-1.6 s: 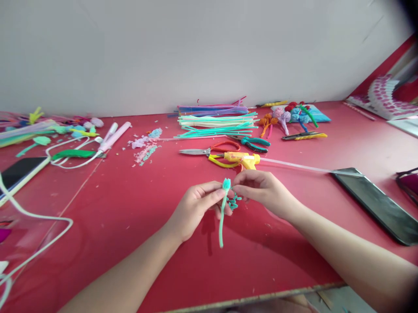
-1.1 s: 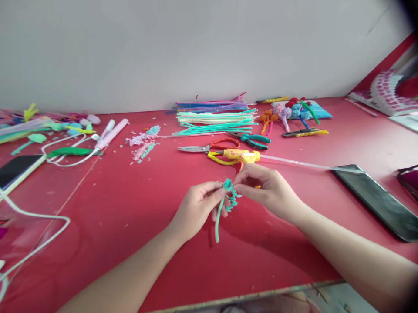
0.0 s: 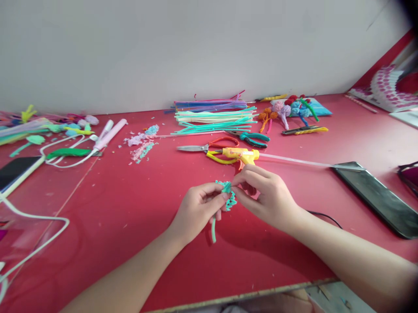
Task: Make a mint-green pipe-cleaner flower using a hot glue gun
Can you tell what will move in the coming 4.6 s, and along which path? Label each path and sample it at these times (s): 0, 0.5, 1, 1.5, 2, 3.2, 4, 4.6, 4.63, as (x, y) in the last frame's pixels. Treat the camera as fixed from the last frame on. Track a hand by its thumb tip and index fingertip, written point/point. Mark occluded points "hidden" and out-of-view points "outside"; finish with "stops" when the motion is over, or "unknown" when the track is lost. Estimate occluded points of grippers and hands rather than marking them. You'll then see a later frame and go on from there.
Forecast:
mint-green pipe-cleaner flower with stem: (221, 198) (221, 198) (223, 193) (224, 191) (224, 189) (226, 189) (211, 185) (208, 183) (208, 183)
yellow hot glue gun: (242, 155) (242, 155) (242, 155) (242, 155) (242, 155) (242, 155) (244, 158) (241, 145) (242, 144)
left hand: (230, 194)/(228, 202) (227, 192)/(228, 200) (228, 194)/(229, 201) (226, 195)/(229, 200) (226, 195)/(227, 202) (227, 195)/(229, 201) (213, 178)/(219, 179) (209, 175)/(213, 179) (209, 175)/(213, 179)
right hand: (237, 188)/(236, 192) (239, 188)/(236, 190) (238, 192)/(233, 192) (238, 192)/(233, 194) (236, 192)/(234, 194) (235, 194)/(234, 195) (245, 170)/(261, 174) (251, 163)/(252, 165) (252, 165)/(251, 165)

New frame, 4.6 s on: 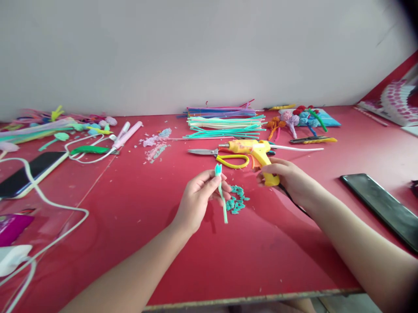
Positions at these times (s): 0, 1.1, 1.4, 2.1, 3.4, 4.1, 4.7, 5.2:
yellow hot glue gun: (252, 150) (258, 167) (266, 165) (262, 173) (257, 176) (257, 176) (256, 177) (258, 165)
right hand: (261, 170)/(260, 170) (252, 179)/(249, 185) (257, 174)/(253, 181) (253, 180)/(251, 187) (249, 183)/(258, 197) (249, 184)/(259, 197) (249, 185)/(252, 196) (250, 181)/(254, 184)

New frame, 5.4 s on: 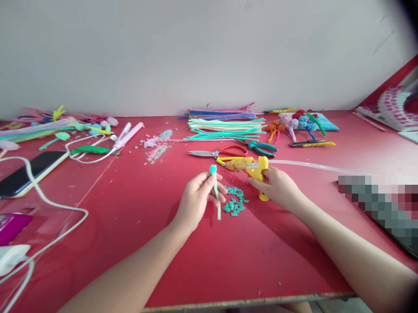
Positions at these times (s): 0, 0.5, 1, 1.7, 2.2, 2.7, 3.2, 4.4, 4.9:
mint-green pipe-cleaner flower with stem: (216, 183) (217, 186) (236, 201) (231, 203) stops
left hand: (217, 177)/(220, 181) (220, 178)/(224, 183) (239, 195)/(242, 202) (237, 195)/(239, 207) (240, 200)/(241, 211) (240, 198)/(242, 209) (239, 196)/(240, 208) stops
right hand: (249, 179)/(263, 186) (248, 200)/(249, 203) (247, 199)/(245, 202) (249, 191)/(250, 195) (248, 193)/(248, 197) (249, 192)/(247, 193) (246, 193)/(242, 192) stops

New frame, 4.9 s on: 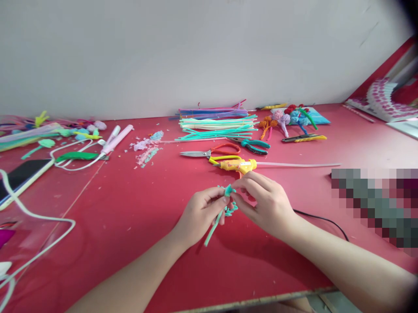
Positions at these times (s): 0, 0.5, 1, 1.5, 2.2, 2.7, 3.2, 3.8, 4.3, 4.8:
mint-green pipe-cleaner flower with stem: (223, 203) (223, 202) (223, 202) (222, 201) (212, 191) (211, 189) stops
yellow hot glue gun: (239, 165) (239, 165) (239, 165) (239, 165) (242, 168) (254, 154) (253, 172) (251, 178) stops
left hand: (229, 197)/(232, 207) (229, 197)/(231, 207) (230, 197)/(232, 207) (227, 193)/(231, 202) (219, 185)/(217, 191) (215, 181)/(219, 185) (210, 178)/(216, 183) stops
right hand: (236, 194)/(234, 191) (236, 194)/(234, 191) (237, 194)/(233, 192) (241, 189)/(237, 185) (244, 174)/(257, 180) (253, 169)/(253, 169) (245, 180)/(244, 190) (245, 186)/(248, 198) stops

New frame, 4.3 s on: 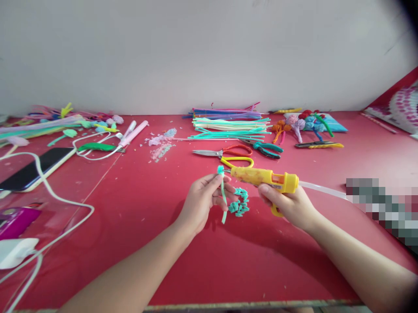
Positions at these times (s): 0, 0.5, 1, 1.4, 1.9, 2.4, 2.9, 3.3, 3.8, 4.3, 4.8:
mint-green pipe-cleaner flower with stem: (222, 185) (223, 185) (222, 185) (216, 181) (219, 182) (223, 185) (228, 191) (232, 194) (235, 198) stops
yellow hot glue gun: (268, 180) (267, 180) (266, 180) (273, 169) (256, 167) stops
left hand: (225, 177)/(229, 181) (225, 177)/(229, 181) (225, 176)/(229, 181) (219, 172)/(223, 177) (222, 173)/(227, 181) (226, 176)/(231, 183) (232, 181)/(235, 192) (237, 186)/(239, 198) (240, 192)/(243, 203) (241, 193)/(243, 204) (244, 194)/(242, 205)
right hand: (260, 187)/(261, 199) (260, 187)/(258, 198) (258, 187)/(258, 199) (260, 181)/(261, 187) (258, 176)/(271, 184) (238, 200)/(239, 203) (251, 185)/(241, 185) (254, 183)/(250, 182) (250, 189)/(249, 192) stops

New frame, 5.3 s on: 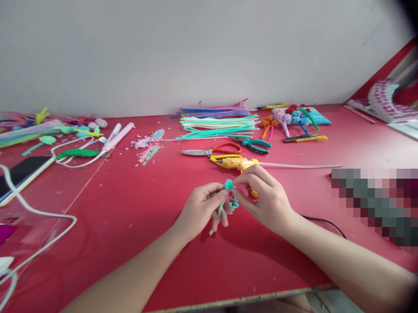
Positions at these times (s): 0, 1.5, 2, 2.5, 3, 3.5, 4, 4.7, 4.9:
mint-green pipe-cleaner flower with stem: (224, 197) (229, 190) (231, 191) (228, 191) (223, 183) (212, 178) (208, 178) stops
yellow hot glue gun: (240, 163) (240, 163) (240, 163) (240, 163) (244, 167) (258, 151) (254, 170) stops
left hand: (230, 190)/(230, 200) (231, 192)/(236, 195) (231, 195)/(237, 196) (228, 194)/(234, 192) (222, 187)/(225, 187) (214, 179)/(220, 185) (210, 175)/(215, 182) stops
right hand: (239, 189)/(234, 188) (241, 196)/(238, 194) (241, 197)/(239, 197) (246, 186)/(250, 189) (244, 179)/(257, 181) (257, 165)/(254, 169) (249, 180)/(244, 186) (245, 179)/(255, 193) (245, 179)/(257, 193)

